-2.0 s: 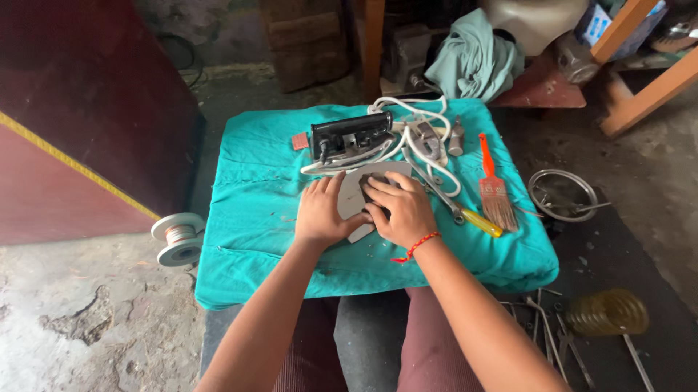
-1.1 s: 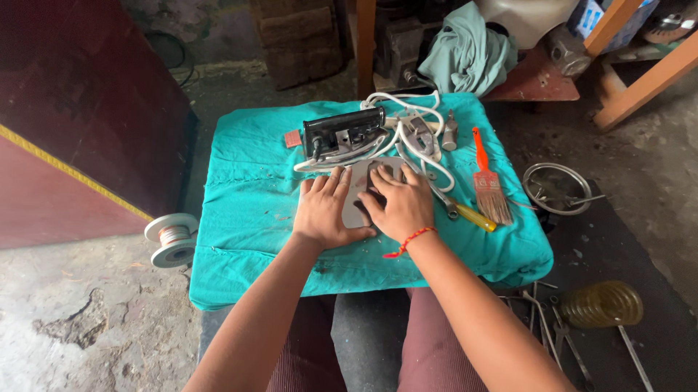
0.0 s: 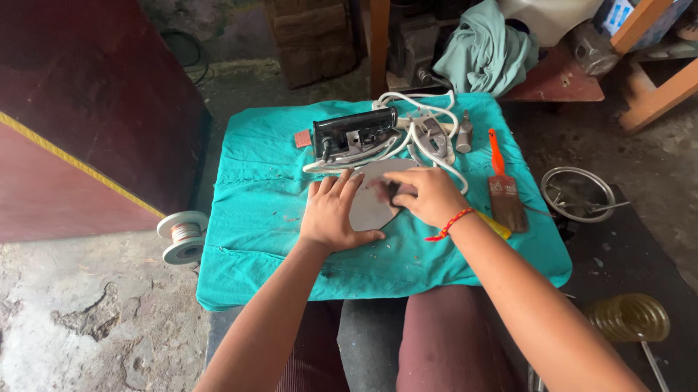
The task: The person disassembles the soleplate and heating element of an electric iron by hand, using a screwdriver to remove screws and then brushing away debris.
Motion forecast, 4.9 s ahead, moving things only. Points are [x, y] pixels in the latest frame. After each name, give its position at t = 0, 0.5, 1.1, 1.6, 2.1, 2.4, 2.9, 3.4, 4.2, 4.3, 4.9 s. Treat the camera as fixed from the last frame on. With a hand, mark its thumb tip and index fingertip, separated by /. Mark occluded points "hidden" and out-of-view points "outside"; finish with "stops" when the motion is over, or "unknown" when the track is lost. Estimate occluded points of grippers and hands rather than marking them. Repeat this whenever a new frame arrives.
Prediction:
small dark sandpaper piece: [393, 188] [385, 183] [404, 178] [402, 186] [385, 202] [400, 183] [400, 185] [397, 186] [397, 182] [387, 191] [373, 205]
left hand: [381, 239]/[358, 172] [381, 238]/[360, 173] [378, 236]/[361, 175] [378, 236]/[361, 178] [378, 236]/[360, 179] [378, 236]/[361, 179] [378, 236]/[365, 184] [378, 235]/[368, 183] [378, 236]/[360, 183] stops
right hand: [397, 203]/[389, 180] [387, 181]/[384, 176] [399, 177]/[403, 173] [403, 184]/[402, 182] [392, 201]/[389, 198] [398, 184]/[401, 180] [399, 184]/[401, 178] [399, 184]/[398, 179] [397, 180]/[397, 180] [393, 186]/[389, 185] [379, 203]/[375, 203]

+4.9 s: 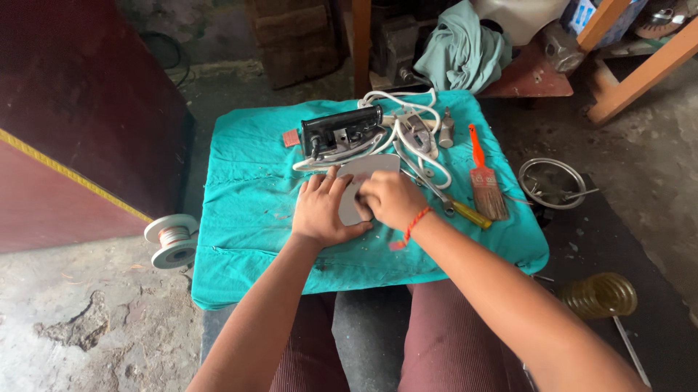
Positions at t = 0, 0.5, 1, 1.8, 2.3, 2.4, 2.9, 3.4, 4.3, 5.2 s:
small dark sandpaper piece: [361, 198] [372, 184] [370, 184] [363, 186] [366, 190] [362, 203] [373, 182] [364, 194] [363, 192] [358, 198]
left hand: [367, 228]/[348, 176] [367, 227]/[347, 176] [366, 227]/[349, 177] [365, 227]/[346, 177] [366, 229]/[347, 175] [367, 224]/[344, 172] [349, 191]/[325, 182] [335, 183]/[329, 172] [345, 164]/[326, 164] [337, 167]/[324, 171]
right hand: [367, 196]/[364, 197] [374, 181]/[372, 181] [375, 178]/[370, 179] [365, 183]/[367, 185] [369, 192]/[370, 192] [366, 204]/[366, 203] [376, 174]/[374, 171] [369, 192]/[366, 192] [366, 188]/[364, 188] [359, 198]/[360, 199]

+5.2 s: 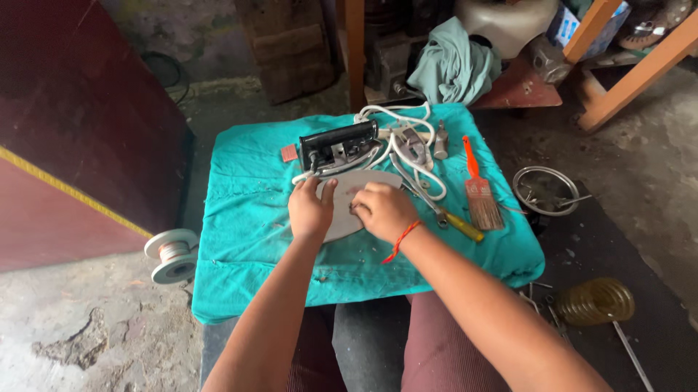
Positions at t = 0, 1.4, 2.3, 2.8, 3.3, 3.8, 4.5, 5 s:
small dark sandpaper piece: [356, 208] [375, 189] [372, 201] [387, 190] [372, 201] [346, 224] [371, 214] [375, 202]
left hand: [333, 179]/[321, 182] [323, 182]/[321, 191] [323, 183]/[321, 192] [324, 184]/[320, 194] [321, 182]/[320, 187] stops
right hand: [356, 208]/[357, 209] [370, 188]/[374, 187] [372, 199]/[373, 198] [381, 189]/[384, 189] [370, 194]/[371, 195] [346, 219]/[349, 219] [366, 214]/[367, 213] [364, 204]/[364, 202]

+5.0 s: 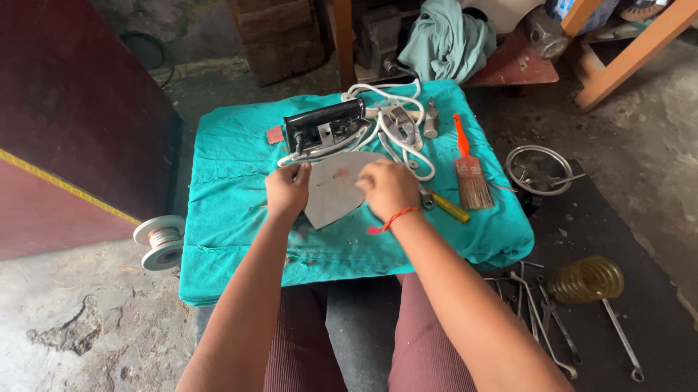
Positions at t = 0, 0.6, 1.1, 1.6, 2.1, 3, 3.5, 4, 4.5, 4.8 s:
small dark sandpaper piece: [364, 183] [322, 223] [327, 191] [324, 187] [363, 164] [355, 171] [361, 164] [354, 163] [347, 179] [357, 167]
right hand: [353, 186]/[354, 184] [323, 217]/[323, 219] [322, 195]/[328, 193] [329, 184]/[326, 180] [356, 165]/[360, 165] [356, 167]/[357, 159] [350, 166]/[355, 162] [347, 166]/[351, 163] [341, 184]/[344, 173] [352, 179]/[359, 155]

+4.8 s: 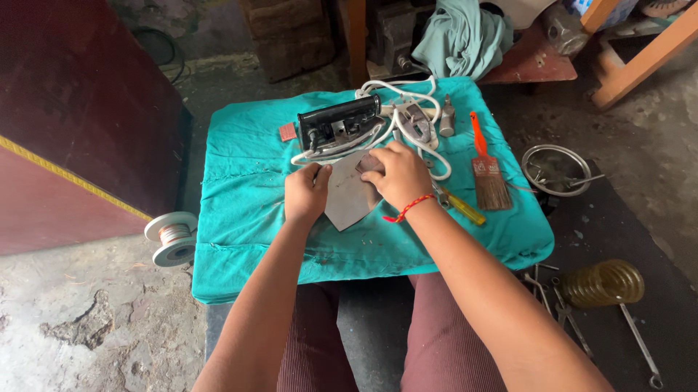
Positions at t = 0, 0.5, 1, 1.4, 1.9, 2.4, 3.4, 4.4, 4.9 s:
small dark sandpaper piece: [370, 166] [374, 173] [338, 178] [359, 168] [379, 160] [396, 157] [374, 157] [342, 181] [391, 156]
right hand: [365, 178]/[372, 153] [370, 182]/[374, 175] [330, 213]/[341, 181] [344, 221]/[351, 172] [339, 211]/[372, 157] [352, 189]/[390, 143] [333, 188]/[371, 148] [334, 232]/[348, 184] [354, 196]/[384, 148]

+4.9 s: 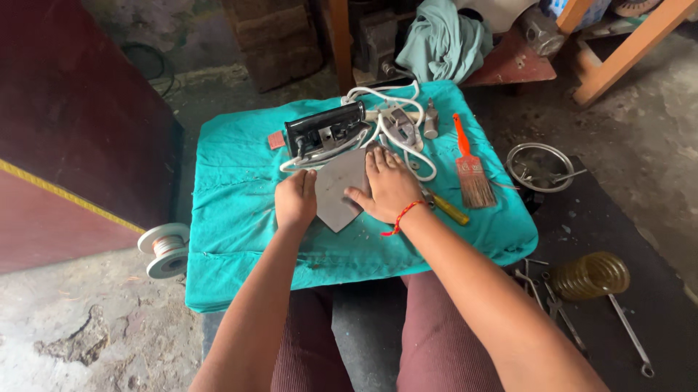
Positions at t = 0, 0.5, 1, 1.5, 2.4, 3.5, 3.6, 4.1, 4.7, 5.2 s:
small dark sandpaper piece: [376, 159] [354, 168] [357, 172] [342, 165] [350, 192] [350, 167] [342, 172] [351, 163] [367, 161] [353, 184]
left hand: [313, 171]/[312, 181] [322, 171]/[311, 171] [360, 196]/[353, 162] [371, 210]/[343, 157] [366, 265]/[352, 186] [325, 187]/[305, 174] [318, 182]/[309, 171] [305, 186]/[310, 174] [315, 179]/[311, 184] [316, 180]/[313, 186]
right hand: [342, 199]/[370, 152] [369, 173]/[369, 153] [357, 181]/[360, 164] [364, 171]/[370, 153] [373, 180]/[368, 157] [339, 186]/[349, 160] [334, 193]/[343, 162] [340, 189]/[345, 154] [351, 189]/[355, 164] [354, 199]/[354, 175]

